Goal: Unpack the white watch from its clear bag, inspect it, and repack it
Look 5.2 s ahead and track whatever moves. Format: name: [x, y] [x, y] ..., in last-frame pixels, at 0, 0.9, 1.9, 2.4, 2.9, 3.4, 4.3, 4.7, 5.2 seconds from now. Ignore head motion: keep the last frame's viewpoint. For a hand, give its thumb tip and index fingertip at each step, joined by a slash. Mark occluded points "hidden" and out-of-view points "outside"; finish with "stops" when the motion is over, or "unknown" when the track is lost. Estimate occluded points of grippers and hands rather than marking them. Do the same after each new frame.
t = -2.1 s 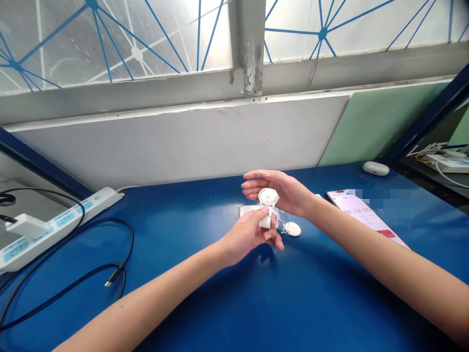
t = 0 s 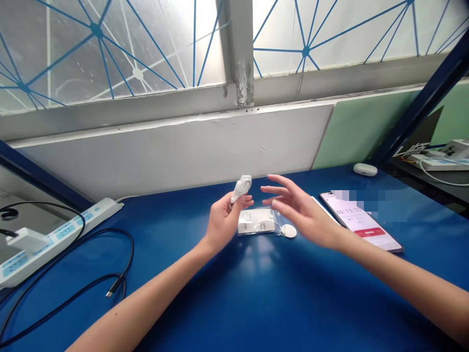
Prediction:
white wristwatch: [242, 188] [273, 210] [281, 212] [272, 213] hidden hidden hidden hidden hidden
left hand: [247, 195]/[249, 196] [267, 232]/[261, 207] [258, 226]/[264, 211] [261, 228]/[265, 212] [262, 229]/[264, 213] stops
right hand: [273, 201]/[266, 176] [287, 221]/[276, 210] [297, 219]/[288, 216] [283, 222]/[272, 217] [286, 224]/[271, 217] [283, 227]/[274, 218] [286, 221]/[277, 214] [281, 240]/[268, 211] [279, 227]/[267, 212]

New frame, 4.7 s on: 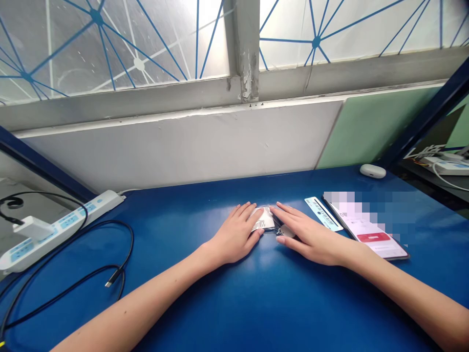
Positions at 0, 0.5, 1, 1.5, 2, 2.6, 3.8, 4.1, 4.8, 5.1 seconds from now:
white wristwatch: hidden hidden hidden hidden hidden hidden hidden [278, 210] [274, 216] [268, 216]
clear plastic bag with white label: [265, 219] [265, 218] [264, 219] [265, 217] [266, 219] [264, 219] [271, 222] [274, 215] [274, 223] [270, 224]
left hand: [263, 231]/[265, 210] [263, 231]/[264, 212] [263, 231]/[264, 213] [263, 231]/[263, 212] [264, 232]/[262, 209] [263, 232]/[263, 210] [266, 235]/[269, 212] [270, 246]/[263, 200] [268, 249]/[263, 198] [265, 246]/[260, 203]
right hand: [281, 240]/[269, 209] [279, 227]/[267, 211] [281, 229]/[267, 214] [279, 229]/[265, 215] [278, 222]/[267, 215] [278, 228]/[264, 216] [288, 215]/[279, 213] [293, 201]/[285, 199] [284, 200]/[278, 196] [279, 216]/[271, 198]

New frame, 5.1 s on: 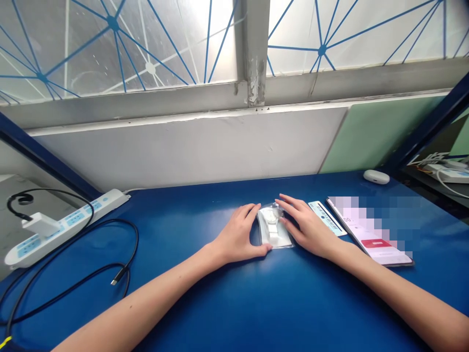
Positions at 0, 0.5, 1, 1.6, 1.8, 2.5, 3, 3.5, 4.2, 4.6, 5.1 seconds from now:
left hand: [269, 249]/[264, 206] [269, 252]/[265, 210] [269, 257]/[263, 209] [269, 255]/[264, 210] [268, 253]/[264, 210] [265, 237]/[261, 209] [257, 242]/[266, 212] [264, 239]/[259, 210] [264, 241]/[256, 210] stops
right hand: [283, 219]/[275, 201] [284, 243]/[277, 207] [286, 245]/[277, 206] [285, 246]/[277, 205] [284, 247]/[276, 206] [290, 218]/[287, 219] [287, 231]/[276, 210] [287, 235]/[277, 208] [287, 234]/[279, 206] stops

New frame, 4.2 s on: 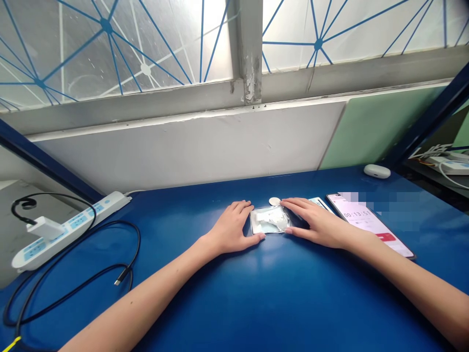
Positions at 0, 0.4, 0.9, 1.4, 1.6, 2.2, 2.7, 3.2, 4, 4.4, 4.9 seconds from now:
right hand: [287, 231]/[279, 203] [290, 231]/[279, 202] [291, 230]/[281, 204] [293, 232]/[281, 204] [293, 233]/[282, 205] [295, 234]/[281, 206] [288, 218]/[281, 217] [290, 215]/[281, 207] [291, 236]/[281, 203] [291, 237]/[283, 204] [285, 224]/[280, 201]

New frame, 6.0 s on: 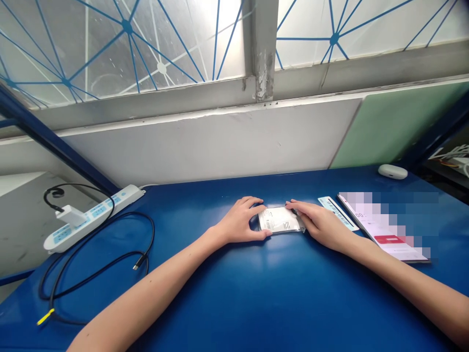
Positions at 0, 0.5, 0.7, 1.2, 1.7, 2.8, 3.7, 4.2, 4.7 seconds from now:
white wristwatch: hidden hidden hidden hidden hidden [291, 211] [302, 216] [302, 208] [301, 199]
left hand: [269, 237]/[270, 212] [263, 229]/[268, 208] [263, 228]/[268, 207] [269, 231]/[268, 207] stops
right hand: [301, 214]/[286, 208] [297, 218]/[288, 211] [296, 221]/[289, 212] [297, 218]/[289, 217] [294, 222]/[285, 214] [299, 221]/[294, 216] [304, 223]/[305, 215] [298, 219]/[288, 213] [318, 196]/[305, 190]

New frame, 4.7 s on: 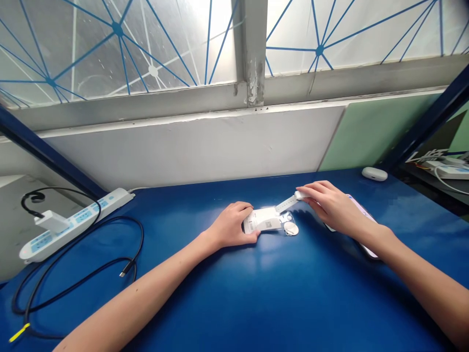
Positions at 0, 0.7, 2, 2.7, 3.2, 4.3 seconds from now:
white wristwatch: [291, 201] [303, 182] [265, 194] [266, 190] stops
clear plastic bag with white label: [265, 220] [266, 220] [245, 214] stops
left hand: [257, 234]/[257, 216] [260, 236]/[259, 210] [279, 202]/[291, 214] [273, 205]/[289, 214] [273, 203]/[283, 213] [272, 204]/[287, 215]
right hand: [307, 198]/[295, 193] [315, 192]/[303, 177] [260, 171]/[251, 176] [263, 170]/[248, 176] [263, 170]/[246, 178] [269, 163]/[250, 174]

